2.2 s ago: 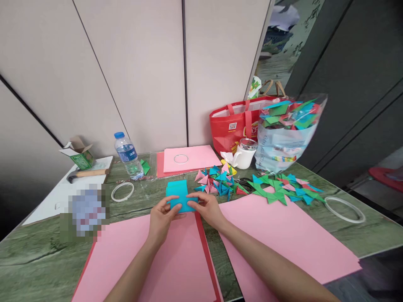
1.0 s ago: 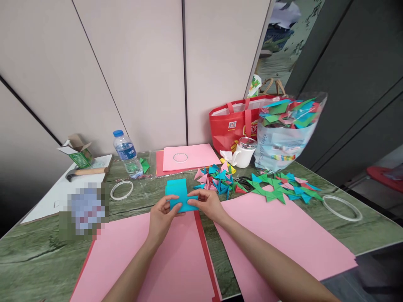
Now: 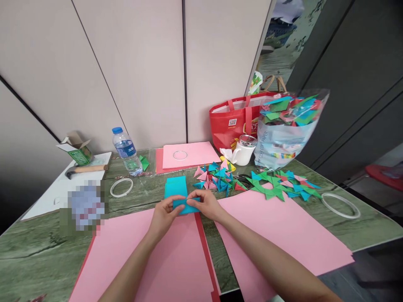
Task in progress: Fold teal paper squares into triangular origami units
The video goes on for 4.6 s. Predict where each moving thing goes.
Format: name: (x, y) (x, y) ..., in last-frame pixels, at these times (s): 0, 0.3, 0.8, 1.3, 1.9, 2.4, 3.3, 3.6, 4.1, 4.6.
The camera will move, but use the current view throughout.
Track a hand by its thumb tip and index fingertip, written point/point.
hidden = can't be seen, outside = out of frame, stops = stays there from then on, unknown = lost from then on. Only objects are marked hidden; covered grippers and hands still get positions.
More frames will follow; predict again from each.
teal paper square: (186, 206) (184, 204) (182, 200) (185, 201) (183, 200) (175, 196) (181, 200) (183, 198) (187, 195) (182, 199)
left hand: (186, 206)/(186, 199) (183, 203)/(183, 197) (180, 202)/(179, 196) (184, 204)/(183, 199) (181, 201)/(179, 196) (172, 197)/(170, 190) (185, 206)/(182, 200) (181, 206)/(180, 193) (186, 203)/(186, 200) (185, 204)/(186, 205)
right hand: (187, 201)/(187, 202) (187, 201)/(186, 196) (188, 203)/(192, 198) (185, 209)/(185, 196) (191, 206)/(189, 191) (202, 189)/(202, 185) (191, 202)/(187, 199) (195, 198)/(191, 196) (196, 198)/(193, 194) (185, 214)/(186, 198)

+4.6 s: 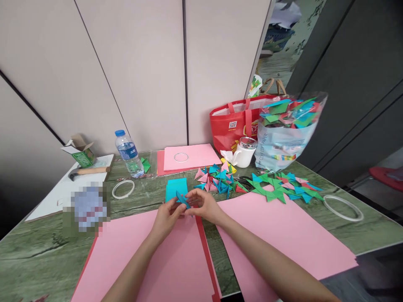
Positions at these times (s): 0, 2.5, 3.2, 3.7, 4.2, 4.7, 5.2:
teal paper square: (183, 200) (178, 195) (185, 200) (212, 123) (209, 125) (188, 202) (188, 206)
left hand: (186, 204)/(186, 206) (178, 202)/(178, 201) (178, 199)/(181, 199) (231, 220)/(228, 212) (255, 264)/(258, 262) (184, 205)/(184, 195) (185, 207)/(183, 198)
right hand: (185, 215)/(187, 199) (192, 197)/(187, 191) (187, 202)/(187, 197) (213, 125)/(213, 127) (212, 128)/(214, 127) (190, 203)/(188, 198) (191, 206)/(189, 200)

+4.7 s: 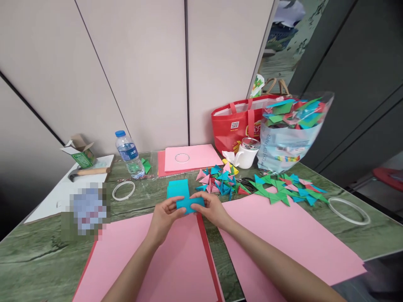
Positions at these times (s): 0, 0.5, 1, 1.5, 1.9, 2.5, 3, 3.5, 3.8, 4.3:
left hand: (187, 209)/(185, 197) (187, 210)/(185, 201) (185, 209)/(185, 202) (186, 209)/(185, 200) (188, 212)/(187, 205) (190, 215)/(188, 200) (191, 215)/(189, 201) (191, 215)/(192, 205) stops
right hand: (192, 206)/(190, 200) (193, 209)/(191, 203) (193, 209)/(192, 203) (193, 208)/(192, 202) (193, 207)/(193, 205) (194, 206)/(193, 205) (194, 206)/(193, 204) (193, 207)/(194, 204) (194, 205)/(195, 204) (194, 206)/(199, 204)

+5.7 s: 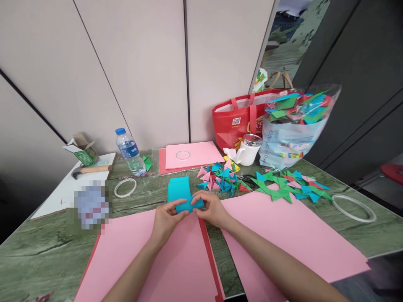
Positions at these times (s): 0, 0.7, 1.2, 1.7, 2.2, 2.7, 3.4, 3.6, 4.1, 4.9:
teal paper square: (189, 205) (182, 196) (188, 203) (189, 205) (199, 193) (189, 203) (193, 200) (193, 202) (190, 200) (189, 202)
left hand: (191, 211)/(186, 202) (182, 204)/(177, 194) (189, 211)/(186, 197) (189, 213)/(186, 197) (172, 197)/(170, 189) (183, 201)/(178, 193) (185, 211)/(194, 205) (190, 216)/(197, 211) (187, 208)/(183, 202) (188, 208)/(187, 207)
right hand: (196, 210)/(192, 206) (204, 197)/(202, 196) (192, 207)/(191, 197) (191, 213)/(190, 197) (199, 197)/(199, 188) (190, 216)/(185, 199) (196, 203)/(192, 194) (195, 204)/(191, 196) (190, 214)/(188, 206) (190, 212)/(190, 206)

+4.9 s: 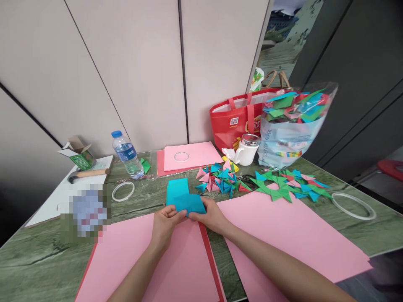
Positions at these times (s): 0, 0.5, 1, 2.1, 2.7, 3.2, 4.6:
left hand: (188, 211)/(187, 210) (187, 212)/(186, 212) (187, 211)/(186, 211) (185, 208)/(176, 201) (180, 206)/(182, 204) (182, 207)/(183, 199) (190, 213)/(187, 200)
right hand: (190, 215)/(190, 209) (188, 212)/(187, 209) (192, 216)/(191, 215) (198, 201)/(201, 192) (194, 209)/(186, 206) (194, 214)/(187, 210) (191, 208)/(195, 206)

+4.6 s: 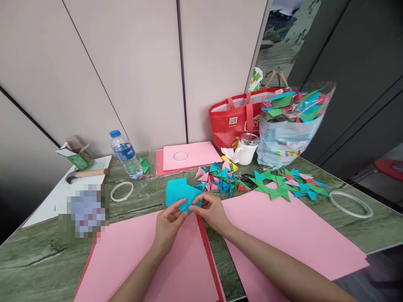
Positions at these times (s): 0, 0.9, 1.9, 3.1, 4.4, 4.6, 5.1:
teal paper square: (188, 199) (187, 205) (187, 205) (189, 207) (189, 207) (188, 207) (189, 198)
left hand: (189, 212)/(186, 199) (185, 209)/(181, 217) (187, 211)/(181, 219) (184, 208)/(183, 218) (183, 207)/(179, 225) (181, 207)/(183, 221) (193, 213)/(190, 200)

